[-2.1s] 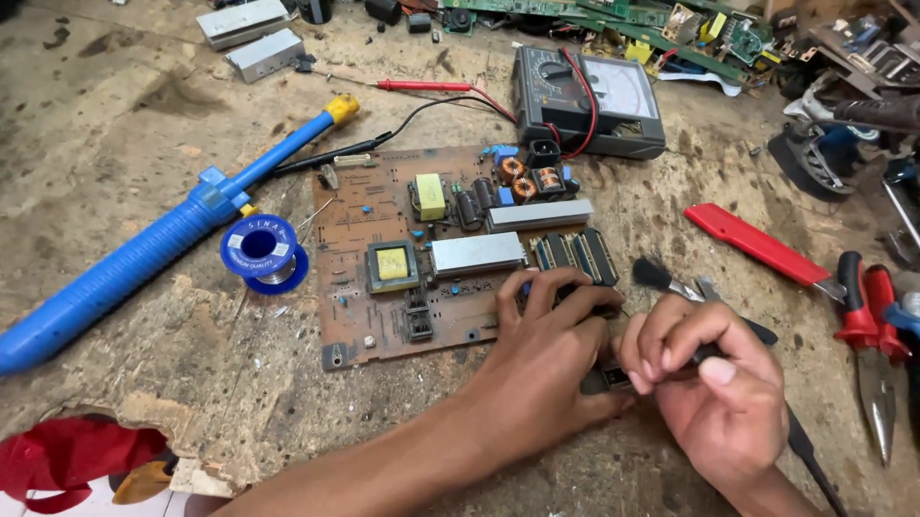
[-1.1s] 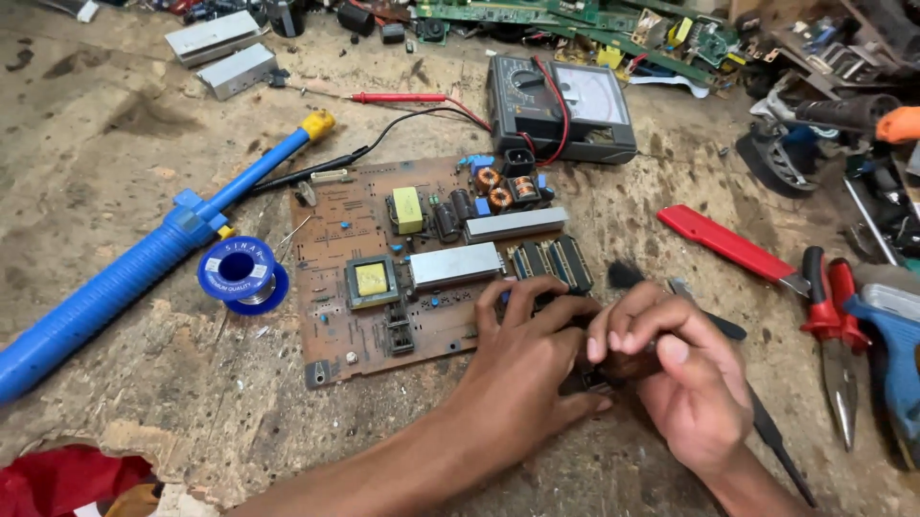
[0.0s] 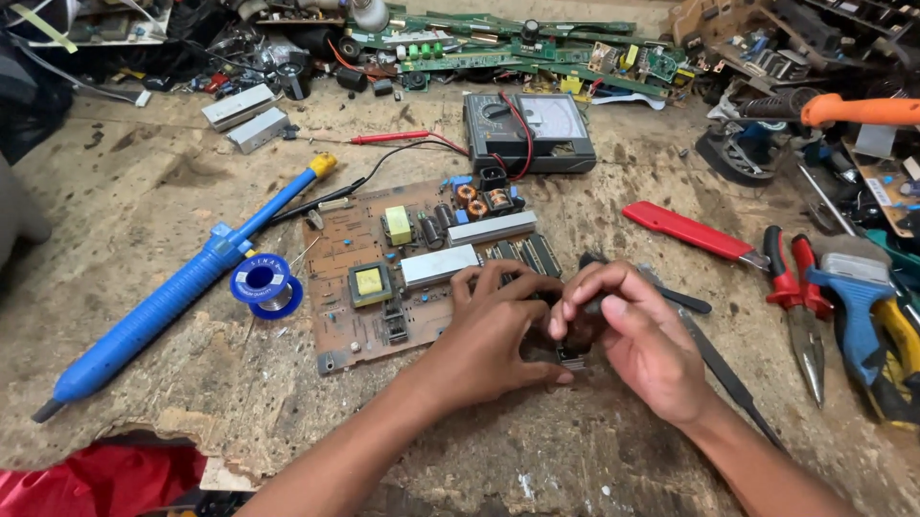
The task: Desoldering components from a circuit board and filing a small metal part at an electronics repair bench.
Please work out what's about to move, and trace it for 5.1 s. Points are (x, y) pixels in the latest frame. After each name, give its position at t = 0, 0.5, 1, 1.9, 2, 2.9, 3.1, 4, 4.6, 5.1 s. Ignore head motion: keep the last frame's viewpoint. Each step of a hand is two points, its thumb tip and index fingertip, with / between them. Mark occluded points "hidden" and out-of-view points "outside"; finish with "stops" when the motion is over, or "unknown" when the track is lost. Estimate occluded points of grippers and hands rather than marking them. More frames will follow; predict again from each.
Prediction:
right hand: (608, 309)/(578, 302) (605, 315)/(577, 309) (606, 315)/(571, 327) (612, 296)/(568, 308) (614, 307)/(596, 298) (610, 301)/(573, 288) (614, 310)/(605, 289) (610, 309)/(577, 307) (586, 324)/(590, 305) (604, 321)/(582, 300)

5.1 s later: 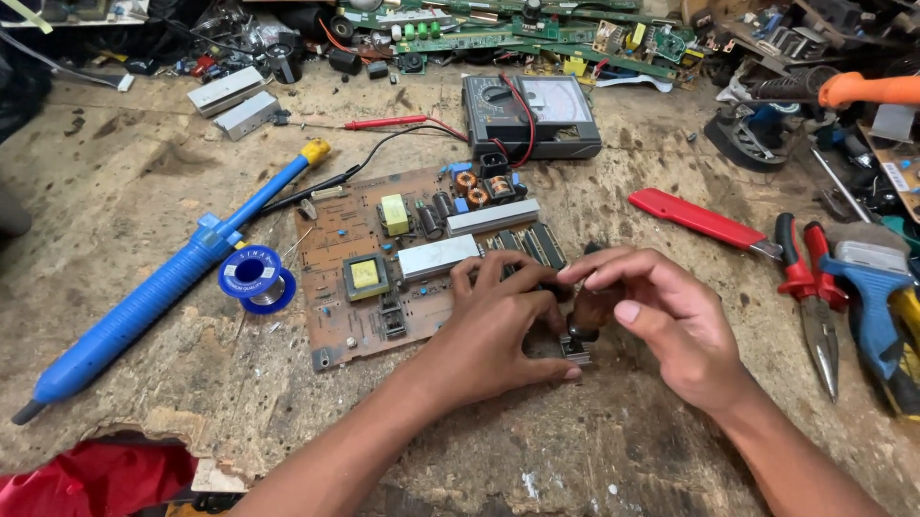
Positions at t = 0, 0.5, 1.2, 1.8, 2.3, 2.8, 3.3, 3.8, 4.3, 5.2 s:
left hand: (576, 383)/(551, 341) (577, 384)/(553, 338) (580, 385)/(563, 327) (563, 355)/(565, 336) stops
right hand: (613, 315)/(590, 294) (600, 328)/(603, 304) (595, 326)/(613, 296) (601, 323)/(607, 295) (607, 318)/(611, 301) (615, 319)/(605, 294) (603, 328)/(609, 297) (613, 312)/(608, 280) (613, 316)/(604, 293) (605, 326)/(594, 297)

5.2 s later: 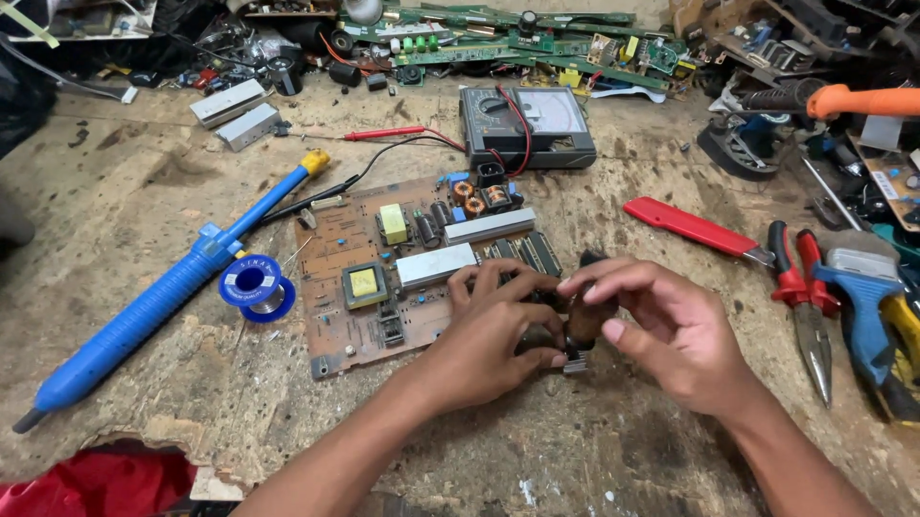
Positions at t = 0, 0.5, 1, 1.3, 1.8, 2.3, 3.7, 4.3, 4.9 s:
stubby screwdriver with dark amber handle: (589, 314) (600, 310) (616, 301) (618, 297) (621, 290) stops
small finned aluminium heatsink: (574, 363) (576, 360) (578, 343) (581, 325) (580, 324) (580, 314) (575, 313) (579, 298) (597, 269)
small black transistor: hidden hidden hidden hidden hidden hidden (572, 311) (581, 293) (598, 268)
left hand: (565, 365)/(561, 343) (568, 369)/(567, 350) (574, 355)/(566, 342) (565, 334)/(566, 321) (570, 337)/(559, 323) (568, 326)/(560, 306) (342, 131)/(333, 114) (532, 179)/(524, 156) (595, 288)/(586, 275)
right hand: (600, 333)/(588, 305) (619, 314)/(629, 286) (616, 313)/(592, 290) (597, 334)/(560, 298) (587, 357)/(576, 294) (581, 350)/(577, 290) (572, 346)/(568, 307) (576, 321)/(588, 293) (598, 309)/(607, 279)

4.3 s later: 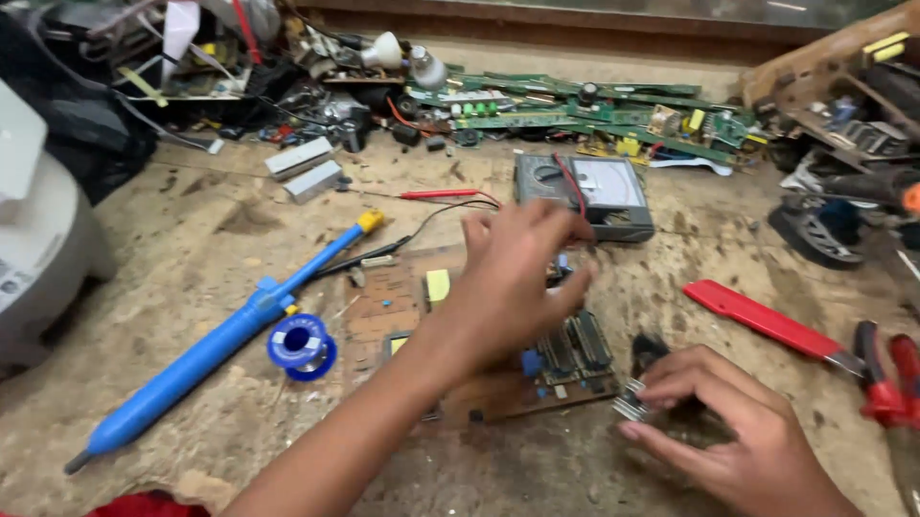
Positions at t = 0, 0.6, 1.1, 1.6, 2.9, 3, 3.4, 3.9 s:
small finned aluminium heatsink: (631, 402) (653, 373) (660, 383) (650, 394) (633, 460) (633, 459) (625, 461) (621, 466)
small black transistor: (634, 395) (654, 370) hidden hidden hidden hidden (718, 368) (679, 336)
left hand: (586, 268)/(579, 242) (651, 396)/(641, 379) (642, 407)/(637, 375) (632, 423)/(628, 393) (617, 496)/(607, 447) (618, 499)/(603, 443) (618, 494)/(635, 448) (613, 501)/(616, 446)
right hand: (627, 429)/(642, 399) (653, 418)/(664, 386) (661, 411)/(658, 362) (655, 427)/(650, 382) (685, 392)/(680, 384) (690, 389)/(685, 381) (734, 367)/(723, 349) (756, 349)/(746, 326)

